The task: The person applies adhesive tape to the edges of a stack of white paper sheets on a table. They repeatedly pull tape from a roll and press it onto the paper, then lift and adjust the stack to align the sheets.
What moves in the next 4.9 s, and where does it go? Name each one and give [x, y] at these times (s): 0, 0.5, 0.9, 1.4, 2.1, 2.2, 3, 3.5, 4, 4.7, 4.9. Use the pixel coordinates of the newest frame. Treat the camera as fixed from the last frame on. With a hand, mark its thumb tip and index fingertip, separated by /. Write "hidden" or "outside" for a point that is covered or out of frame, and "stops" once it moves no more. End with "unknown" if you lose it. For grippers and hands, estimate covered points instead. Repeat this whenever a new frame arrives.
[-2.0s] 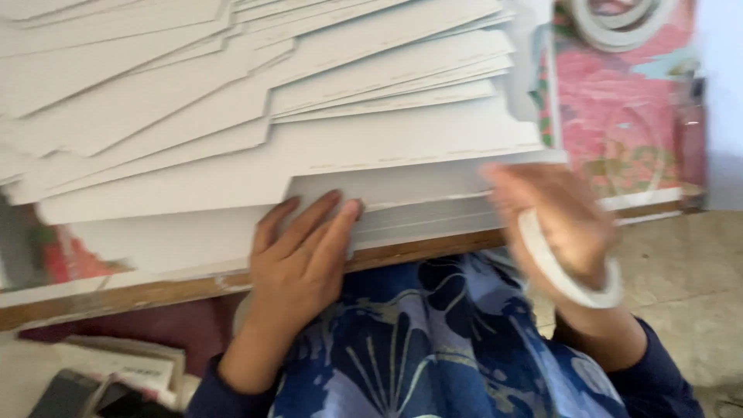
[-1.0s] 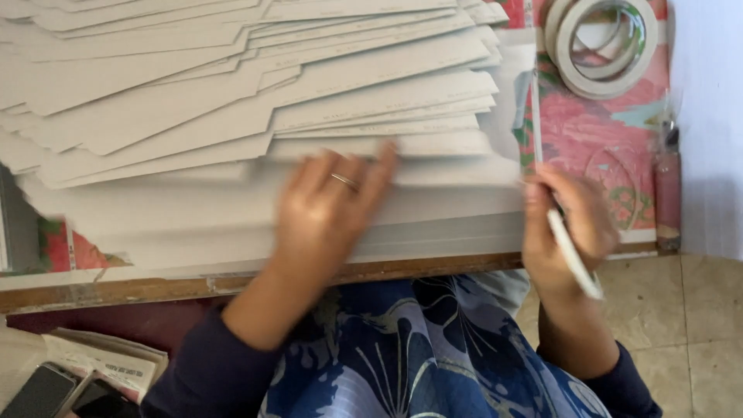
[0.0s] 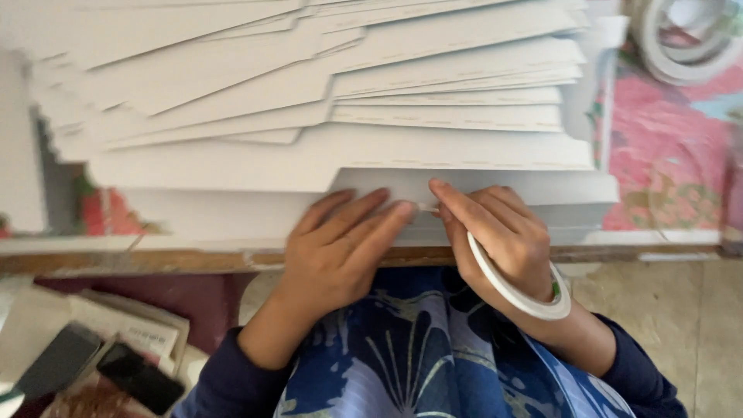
thin white tape roll: [519, 284] [671, 263] [733, 271] [671, 265] [515, 281] [540, 288] outside [683, 274] [593, 297] [687, 262] [679, 258]
small metal blade: [414, 210] [474, 193] [520, 180] [577, 164] [414, 212] [407, 203] hidden hidden hidden [408, 193] [431, 173]
white die-cut paper sheet: [348, 186] [348, 186] [376, 192] [357, 146] [341, 144] [341, 144] [341, 144] hidden hidden hidden hidden
white die-cut paper sheet: hidden hidden hidden [358, 186] [358, 186] [358, 186] [370, 191] [356, 156] [334, 162] [375, 149] [375, 149]
left hand: [374, 239]/[409, 210] [472, 230]/[501, 205] [571, 224]/[620, 197] [559, 212]/[573, 164] [374, 235]/[405, 209] [377, 231]/[405, 207] [576, 214]/[673, 220] [459, 172]/[524, 126] [461, 196]/[491, 165] [393, 213]/[404, 191] [471, 226]/[499, 200]
right hand: [451, 202]/[436, 185] [618, 182]/[628, 177] [693, 184]/[720, 187] [629, 185]/[642, 166] [456, 199]/[447, 179] [472, 207]/[465, 187] [686, 180]/[705, 189] [629, 191]/[639, 162] [519, 210]/[512, 180] [633, 180]/[647, 170] [623, 178]/[628, 170]

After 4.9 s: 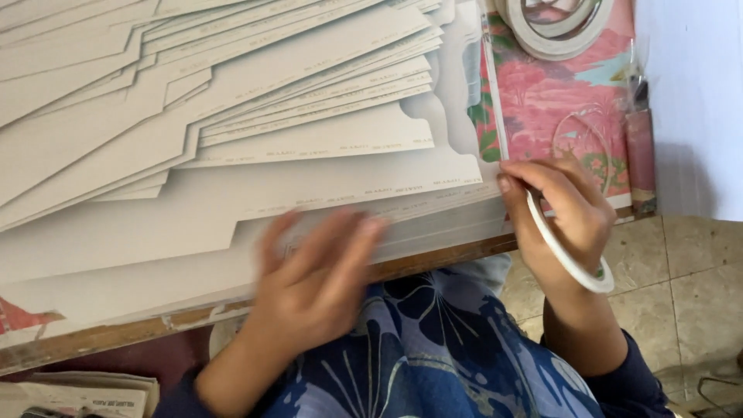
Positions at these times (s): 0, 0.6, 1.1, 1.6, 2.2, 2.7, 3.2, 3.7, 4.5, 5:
thin white tape roll: [568, 246] [539, 245] [511, 360] [432, 300] [580, 244] [563, 247] [587, 294] [405, 310] [575, 243] [544, 218]
small metal blade: [304, 213] [355, 127] [447, 191] hidden hidden [343, 104] [298, 186] [253, 264] [269, 205] [278, 168]
white die-cut paper sheet: [261, 235] [215, 200] [220, 208] [211, 202] [211, 202] hidden hidden hidden hidden hidden
white die-cut paper sheet: hidden hidden [256, 226] [256, 226] [256, 226] [235, 198] [262, 199] [259, 199] [259, 199] hidden
white die-cut paper sheet: hidden hidden hidden hidden hidden hidden [280, 233] [280, 233] [280, 233] [254, 189]
left hand: [354, 260]/[376, 229] [297, 145]/[347, 123] [454, 248]/[438, 188] [272, 270]/[286, 241] [483, 239]/[524, 198] [298, 134]/[334, 93] [487, 224]/[482, 171] [233, 297]/[255, 264] [457, 249]/[495, 207] [261, 184]/[260, 170]
right hand: [507, 174]/[509, 165] [483, 182]/[493, 149] [438, 278]/[441, 272] [355, 226]/[331, 207] [503, 181]/[503, 164] [506, 162]/[506, 137] [519, 201]/[526, 178] [323, 235]/[301, 217] [510, 175]/[510, 170] [498, 158]/[502, 157]

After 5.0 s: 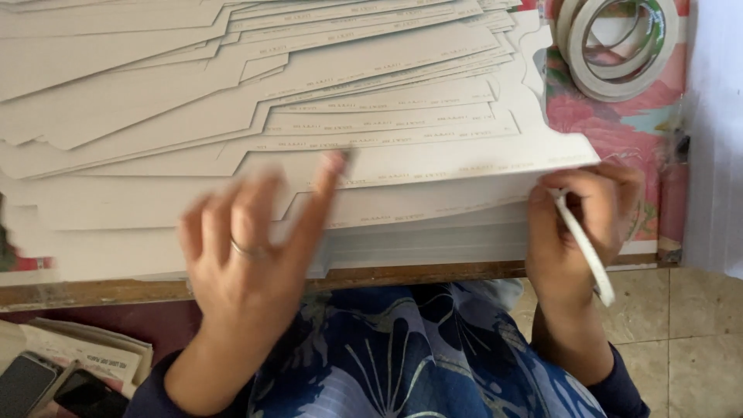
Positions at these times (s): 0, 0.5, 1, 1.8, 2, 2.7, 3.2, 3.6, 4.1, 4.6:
thin white tape roll: [584, 247] [603, 287] [591, 303] [425, 297] [513, 302] [629, 289] [570, 270] [510, 363] [423, 293] [598, 273]
small metal blade: [345, 157] [479, 192] [417, 205] [310, 226] [318, 220] [574, 197] [520, 190] [483, 186] [320, 224] [350, 183]
white die-cut paper sheet: [302, 174] [285, 184] [272, 197] [302, 143] [302, 143] [302, 143] hidden hidden hidden hidden
white die-cut paper sheet: hidden hidden hidden [306, 196] [306, 196] [306, 196] [265, 162] [265, 158] [259, 155] [259, 155]
left hand: [321, 169]/[333, 156] [462, 242]/[477, 191] [363, 171]/[370, 151] [279, 263]/[304, 232] [282, 253]/[319, 223] [514, 230]/[556, 201] [338, 158]/[373, 129] [458, 219]/[480, 182] [286, 257]/[317, 224] [336, 251]/[339, 215]
right hand: [546, 184]/[551, 184] [539, 210]/[541, 186] [527, 222]/[536, 200] [357, 215]/[340, 197] [452, 224]/[449, 198] [563, 196]/[560, 219] [506, 212]/[503, 178] [444, 275]/[439, 270] [362, 210]/[341, 197] [542, 191]/[554, 187]

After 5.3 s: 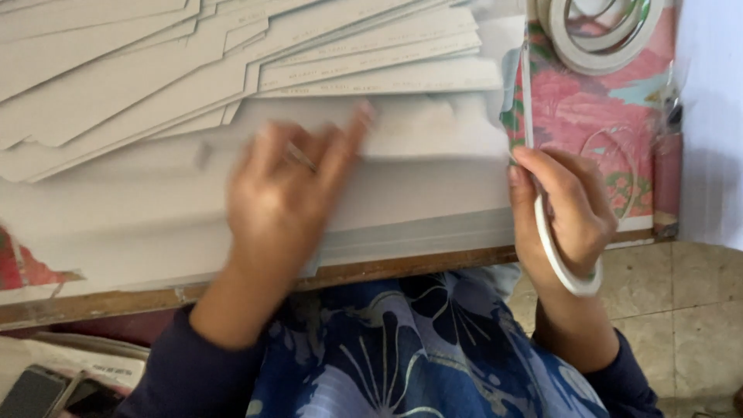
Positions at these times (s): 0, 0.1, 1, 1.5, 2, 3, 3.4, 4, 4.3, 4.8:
thin white tape roll: [565, 250] [570, 250] [426, 305] [437, 293] [602, 264] [574, 300] [451, 312] [600, 266] [607, 266] [582, 265]
small metal blade: [368, 111] [368, 105] [294, 241] [317, 249] [369, 224] [466, 177] [280, 212] [322, 232] [341, 186] [376, 98]
white die-cut paper sheet: hidden hidden [289, 202] [289, 202] [289, 202] [256, 179] [235, 177] [235, 177] [235, 177] hidden
white die-cut paper sheet: hidden hidden hidden hidden hidden [285, 211] [285, 211] [285, 211] [285, 211] [240, 181]
left hand: [320, 129]/[355, 106] [318, 125]/[361, 100] [267, 264]/[288, 237] [304, 262]/[311, 250] [361, 256]/[370, 225] [480, 244]/[465, 179] [272, 251]/[270, 216] [311, 258]/[324, 234] [513, 253]/[567, 216] [316, 125]/[373, 90]
right hand: [520, 165]/[524, 150] [511, 179]/[509, 150] [357, 228]/[334, 212] [363, 221]/[340, 206] [540, 185]/[546, 176] [522, 211]/[522, 195] [376, 235]/[354, 217] [543, 187]/[550, 177] [551, 200]/[545, 184] [528, 187]/[533, 164]

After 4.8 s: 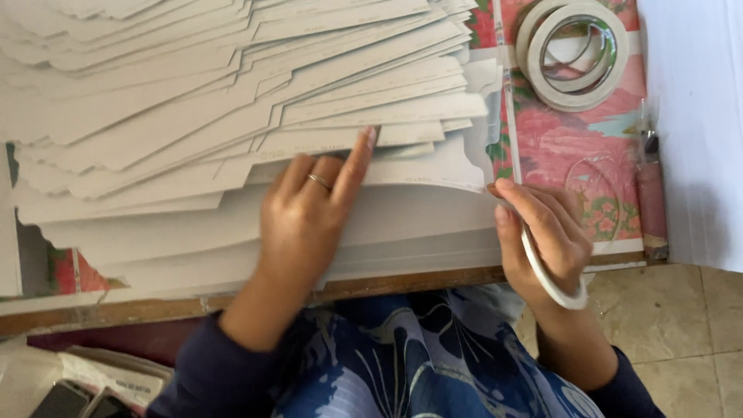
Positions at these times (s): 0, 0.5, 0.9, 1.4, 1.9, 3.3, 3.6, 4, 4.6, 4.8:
thin white tape roll: [551, 273] [501, 360] [412, 298] [561, 267] [592, 267] [478, 313] [421, 302] [561, 284] [608, 283] [553, 273]
small metal blade: [371, 134] [481, 216] [295, 248] [322, 236] hidden hidden [288, 257] [313, 244] [523, 241] [496, 227]
white die-cut paper sheet: [261, 203] [284, 212] [285, 205] [285, 205] hidden hidden hidden hidden hidden hidden
white die-cut paper sheet: hidden [306, 235] [306, 235] [306, 235] [295, 235] [255, 209] [254, 204] [254, 204] [254, 204] hidden
left hand: [324, 155]/[367, 127] [455, 229]/[477, 212] [273, 275]/[285, 250] [316, 262]/[316, 235] [449, 247]/[465, 217] [305, 245]/[328, 214] [267, 280]/[285, 258] [294, 265]/[307, 243] [492, 261]/[516, 247] [330, 203]/[353, 171]
right hand: [503, 206]/[505, 186] [445, 289]/[441, 275] [365, 229]/[337, 215] [504, 198]/[509, 192] [532, 189]/[555, 191] [420, 254]/[413, 226] [364, 244]/[349, 221] [524, 208]/[528, 200] [565, 212]/[580, 197] [525, 212]/[546, 193]

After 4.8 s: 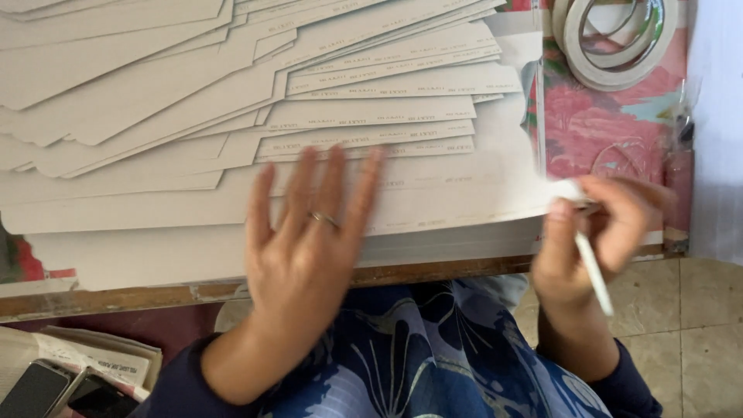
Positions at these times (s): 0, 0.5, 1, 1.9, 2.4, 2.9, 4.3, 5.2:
thin white tape roll: [592, 271] [595, 287] [486, 310] [602, 266] [626, 273] [597, 285] [617, 217] [451, 280]
small metal blade: [541, 221] [476, 187] hidden hidden [418, 177] [481, 181] [244, 185] [250, 129]
white die-cut paper sheet: [290, 209] [273, 177] [247, 184] [259, 178] hidden hidden hidden hidden
white die-cut paper sheet: hidden hidden hidden [300, 221] [282, 214] [284, 190] [234, 182] [272, 170]
left hand: [348, 186]/[379, 150] [451, 230]/[473, 188] [306, 233]/[324, 198] [418, 249]/[431, 229] [386, 193]/[422, 173] [495, 244]/[483, 176] [253, 226]/[233, 187] [182, 158]/[236, 124]
right hand: [565, 203]/[590, 182] [532, 207]/[532, 181] [414, 241]/[396, 217] [544, 191]/[549, 186] [597, 201]/[611, 187] [552, 207]/[556, 182] [502, 150]/[496, 162] [359, 230]/[358, 197]

